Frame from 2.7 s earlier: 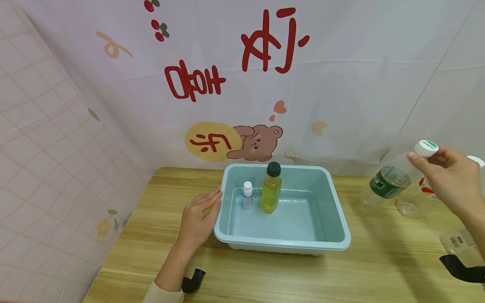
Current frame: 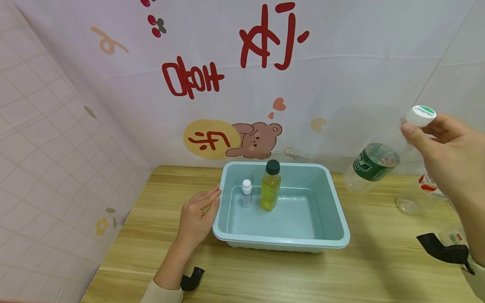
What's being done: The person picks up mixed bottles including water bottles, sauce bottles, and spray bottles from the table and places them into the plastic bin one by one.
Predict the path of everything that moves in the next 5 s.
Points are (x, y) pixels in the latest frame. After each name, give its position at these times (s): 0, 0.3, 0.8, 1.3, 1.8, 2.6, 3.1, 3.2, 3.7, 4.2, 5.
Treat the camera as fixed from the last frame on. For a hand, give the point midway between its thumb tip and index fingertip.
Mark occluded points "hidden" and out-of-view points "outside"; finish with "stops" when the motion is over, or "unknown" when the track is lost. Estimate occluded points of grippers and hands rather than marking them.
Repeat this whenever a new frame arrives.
green-label water bottle: (381, 157) (377, 153) (367, 150) (353, 150) (333, 156) (311, 176) (305, 185) (304, 187) stops
right hand: (408, 124) (403, 118) (395, 114) (377, 112) (351, 124) (319, 153) (309, 163) (308, 164) (306, 168) (306, 167) (311, 162)

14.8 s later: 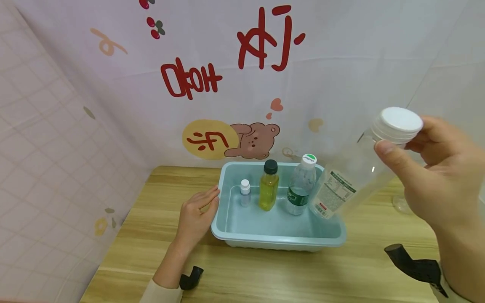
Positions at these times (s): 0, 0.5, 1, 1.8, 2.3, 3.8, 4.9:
large clear bottle with white label: (352, 174) (317, 181) (287, 185) (256, 201) stops
right hand: (388, 135) (339, 140) (301, 151) (257, 176) (254, 179) (252, 181) (269, 173)

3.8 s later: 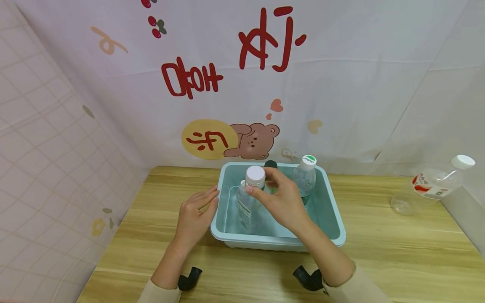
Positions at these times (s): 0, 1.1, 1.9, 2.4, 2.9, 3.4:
right hand: (252, 181) (269, 173) (327, 152) (363, 153) (395, 146) (429, 149)

